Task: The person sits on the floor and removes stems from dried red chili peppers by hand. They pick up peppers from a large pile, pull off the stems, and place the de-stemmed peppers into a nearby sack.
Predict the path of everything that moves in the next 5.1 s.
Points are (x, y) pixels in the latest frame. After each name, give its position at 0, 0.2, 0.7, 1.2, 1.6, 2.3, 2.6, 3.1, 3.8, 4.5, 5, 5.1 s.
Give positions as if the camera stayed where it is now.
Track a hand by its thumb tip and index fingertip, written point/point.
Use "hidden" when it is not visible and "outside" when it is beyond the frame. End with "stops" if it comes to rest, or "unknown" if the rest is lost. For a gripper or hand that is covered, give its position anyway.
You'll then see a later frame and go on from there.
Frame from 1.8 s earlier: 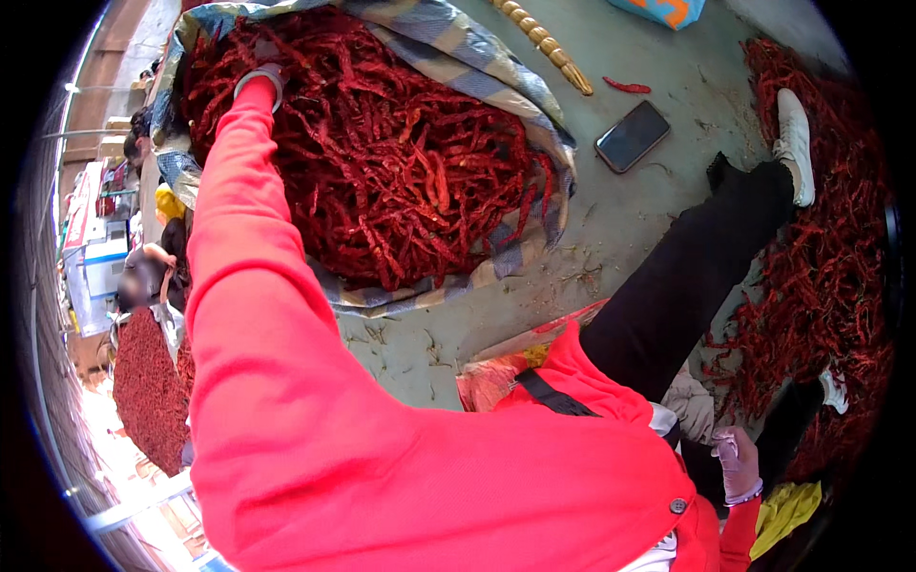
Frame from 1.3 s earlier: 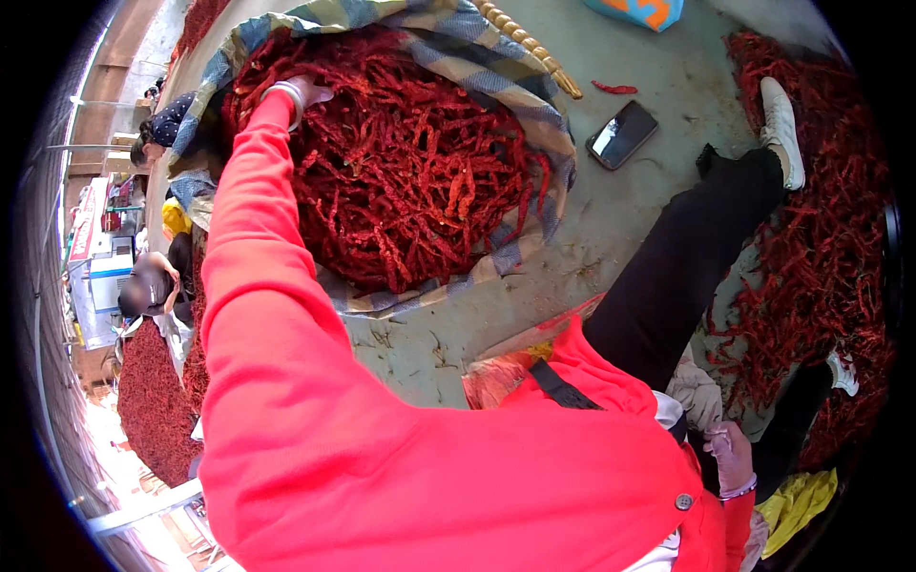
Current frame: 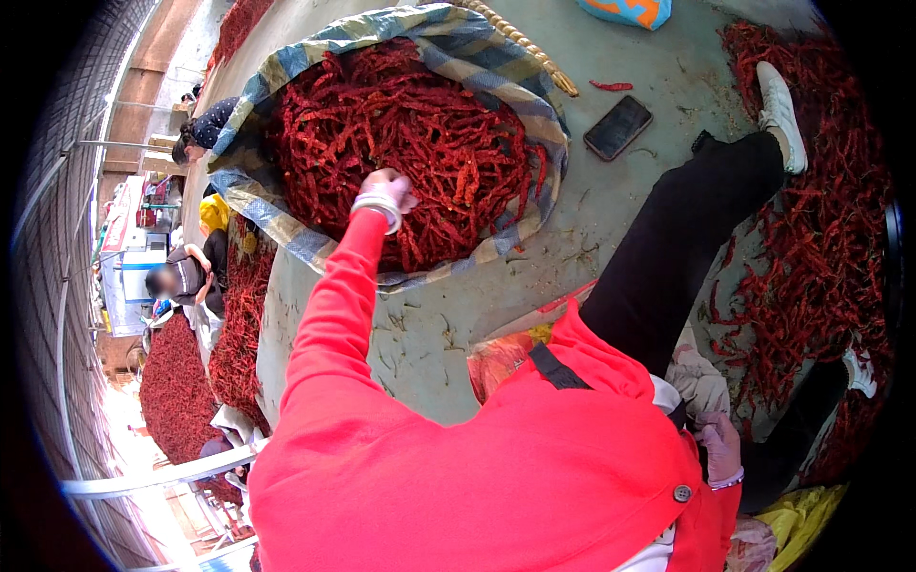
small handful of discolored chili peppers: hidden hidden hidden hidden hidden (800, 301) (780, 324) (781, 316) (829, 301) (829, 312) (825, 302) (831, 303)
left hand: (407, 179)/(410, 184) (523, 164)/(526, 168) (769, 254)/(770, 238) (793, 254)/(801, 227) (767, 282)/(772, 260) (782, 315)/(788, 297) (789, 316)/(783, 314) (780, 290)/(774, 294) (760, 342)/(751, 352) (754, 359)/(749, 368) (764, 325)/(762, 331) (763, 330)/(762, 336)
right hand: (708, 431)/(702, 424) (708, 428)/(703, 421) (744, 395)/(741, 388) (798, 312)/(792, 303) (810, 313)/(811, 306) (803, 317)/(796, 314) (778, 337)/(771, 329) (786, 328)/(772, 346) (828, 298)/(829, 294) (841, 289)/(833, 280) (839, 276)/(831, 271) (839, 273)/(834, 276)

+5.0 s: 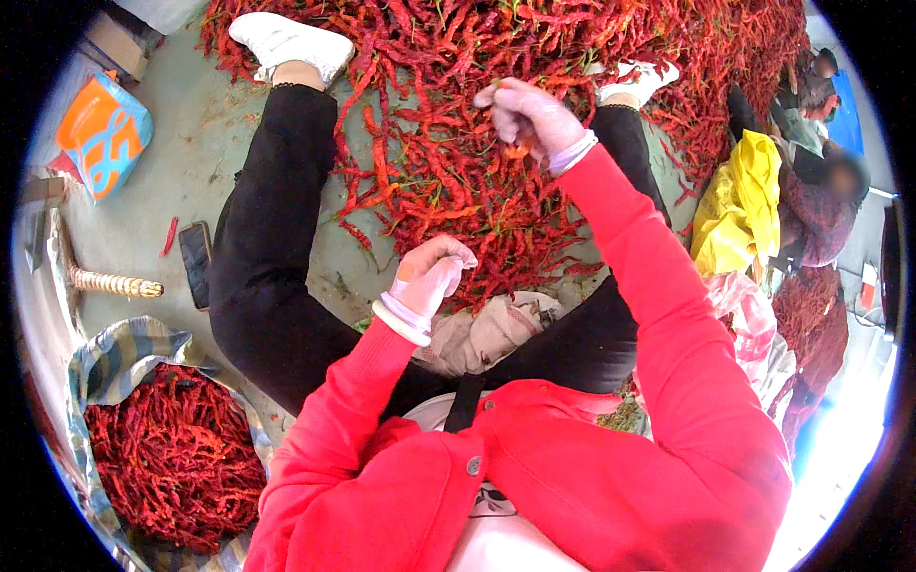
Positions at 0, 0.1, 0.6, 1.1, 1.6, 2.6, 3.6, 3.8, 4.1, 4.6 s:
small handful of discolored chili peppers: (512, 134) (525, 116) (501, 109) (534, 161) (518, 138) (484, 93) (414, 95) (502, 126) (672, 278) hidden
left hand: (461, 259)/(468, 260) (466, 263)/(474, 263) (475, 273)/(481, 275) (474, 270)/(483, 276) (491, 296)/(491, 307) (499, 295)/(500, 304) (483, 291)/(486, 299) (486, 290)/(489, 298) (485, 289)/(489, 296) (486, 303)/(482, 305)
right hand: (499, 93)/(485, 99) (501, 83)/(501, 89) (484, 117)/(487, 105) (516, 168)/(517, 169) (469, 224)/(461, 213) (485, 95)/(467, 85) (417, 99)/(421, 87) (487, 115)/(487, 115) (678, 264)/(673, 262) (636, 197)/(636, 189)

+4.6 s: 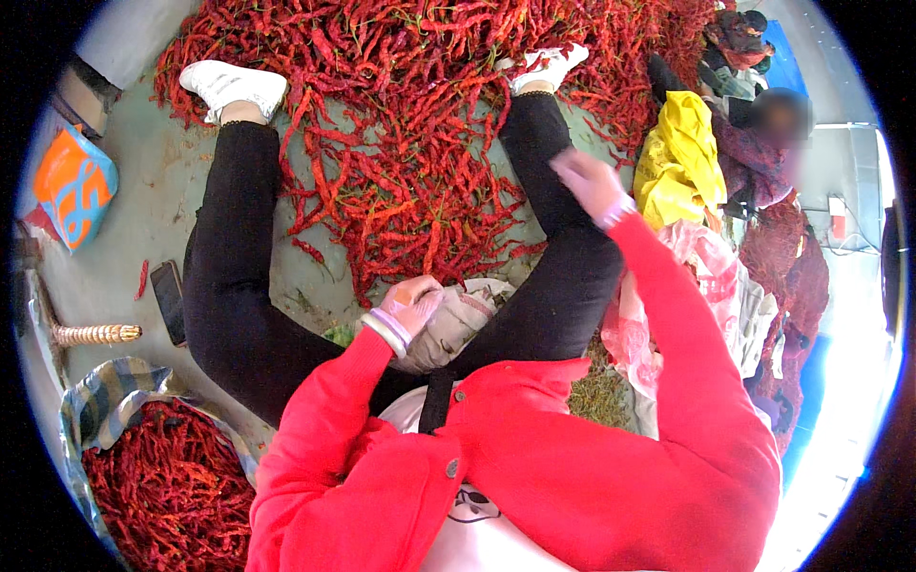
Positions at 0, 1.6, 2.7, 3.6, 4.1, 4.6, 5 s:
yellowish shriveled chili pepper: hidden (496, 199) (560, 283) hidden hidden hidden hidden
small dark red chili pepper: hidden hidden hidden hidden (512, 269) (517, 278) (531, 355)
left hand: (438, 293)/(436, 297) (430, 270)/(437, 273) (508, 335)/(509, 335) (586, 438)/(603, 420) (481, 348)/(479, 348) (457, 299)/(451, 288) (507, 349)/(508, 352)
right hand: (562, 168)/(561, 163) (515, 206)/(499, 210) (531, 310)/(521, 308) (490, 241)/(504, 227) (535, 260)/(532, 271) (529, 281)/(519, 291) (551, 366)/(544, 371)

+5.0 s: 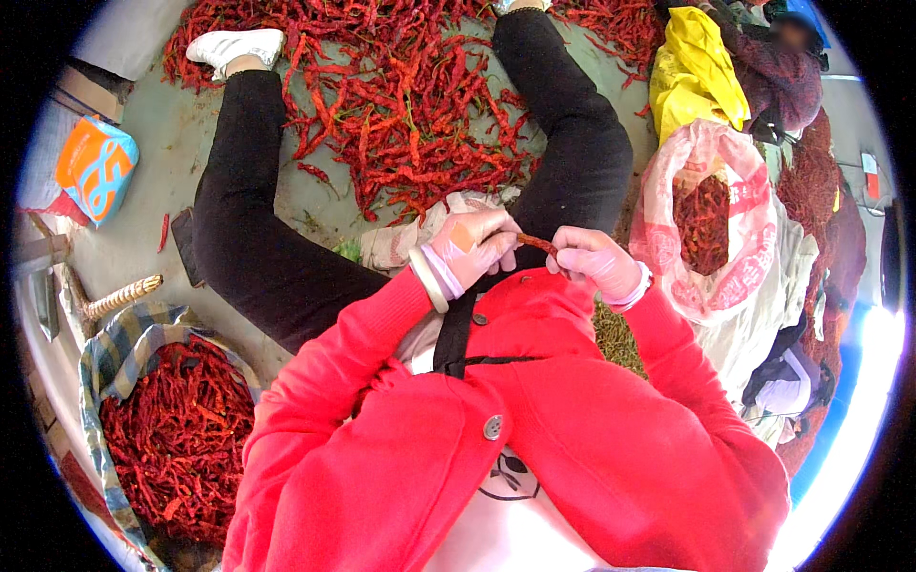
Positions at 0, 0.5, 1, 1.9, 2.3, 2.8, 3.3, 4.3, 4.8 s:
small dark red chili pepper: (538, 245) (541, 278) hidden hidden hidden hidden hidden hidden hidden
bunch of dried red chili peppers: hidden hidden hidden (401, 72) (367, 96) (395, 102) (400, 110) (412, 118) (396, 146)
handful of green chili stems: hidden hidden hidden hidden hidden hidden (441, 80) (468, 93) hidden
left hand: (510, 239)/(514, 244) (537, 296)/(530, 298) (609, 305)/(609, 299) (423, 86)/(394, 73) (378, 75)/(386, 65) (413, 96)/(416, 76) (413, 135)/(405, 113) (430, 134)/(426, 126) (403, 158)/(412, 152)
right hand: (561, 254)/(556, 264) (547, 287)/(555, 293) (657, 209)/(655, 201) (438, 80)/(454, 66) (443, 59)/(433, 41) (414, 106)/(419, 67) (420, 84)/(424, 77) (476, 77)/(478, 79) (510, 105)/(493, 105)

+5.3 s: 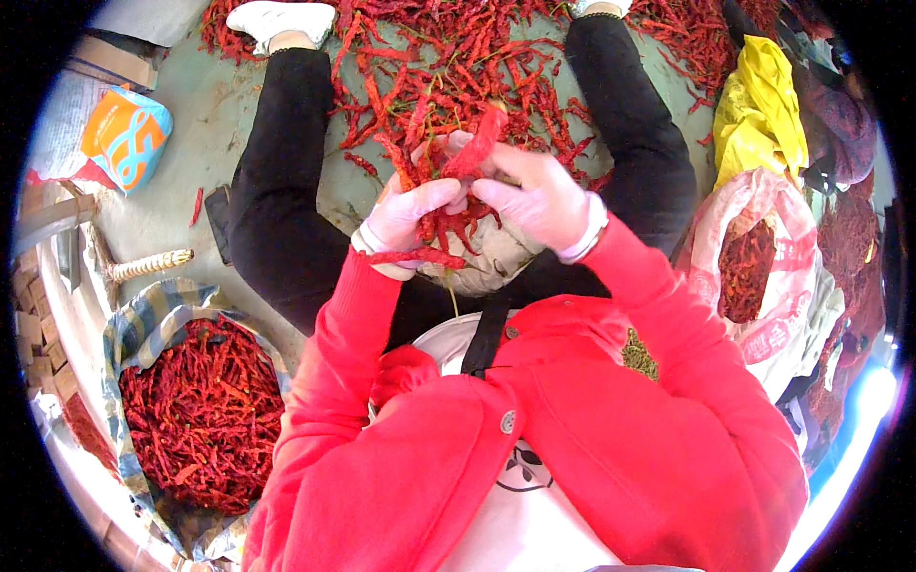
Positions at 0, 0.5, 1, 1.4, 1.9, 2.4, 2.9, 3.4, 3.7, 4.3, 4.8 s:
bunch of dried red chili peppers: (447, 174) (464, 165) (459, 177) (458, 177) (467, 193) (476, 204) (471, 203) (415, 189) (410, 170) (391, 153) (386, 140)
handful of green chili stems: hidden hidden hidden hidden (496, 156) (503, 158) (512, 160) (573, 174) (509, 215) hidden hidden
left hand: (449, 188)/(462, 150) (487, 191)/(478, 157) (475, 199)/(481, 176) (466, 181)/(475, 176) (482, 209)/(490, 214) (486, 211)/(488, 217) (473, 216)/(483, 223) (399, 167)/(428, 160) (393, 136)/(418, 137) (394, 143)/(409, 136) (403, 138)/(403, 129)
right hand: (476, 187)/(460, 169) (474, 176)/(488, 172) (492, 154)/(495, 160) (506, 147)/(504, 157) (474, 174)/(465, 172) (505, 177)/(506, 176) (504, 161)/(494, 149) (575, 181)/(560, 180) (500, 231)/(487, 227) (435, 225)/(445, 219) (453, 211)/(463, 204)

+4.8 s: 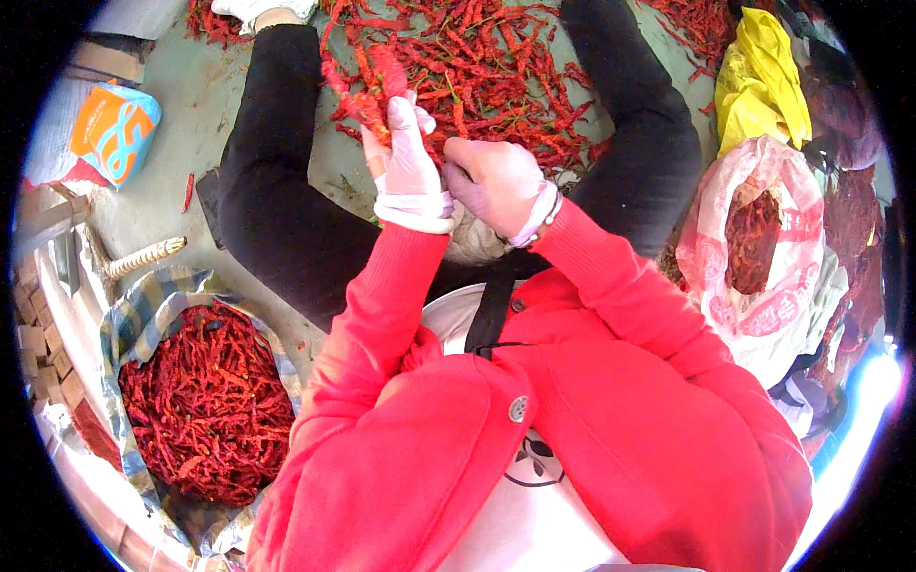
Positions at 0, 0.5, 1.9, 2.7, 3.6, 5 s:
bunch of dried red chili peppers: (378, 100) (385, 102) (337, 138) (393, 158) (460, 117) (449, 120)
handful of green chili stems: hidden (459, 222) (655, 345) hidden hidden hidden
left hand: (396, 96)/(396, 89) (388, 88)/(410, 89) (354, 119)/(350, 138) (415, 151)/(413, 159) (487, 125)/(492, 105) (482, 133)/(482, 111)
right hand: (451, 172)/(461, 166) (433, 237)/(451, 236) (658, 358)/(659, 346) (504, 129)/(511, 110) (482, 159)/(483, 96) (510, 107)/(505, 110)

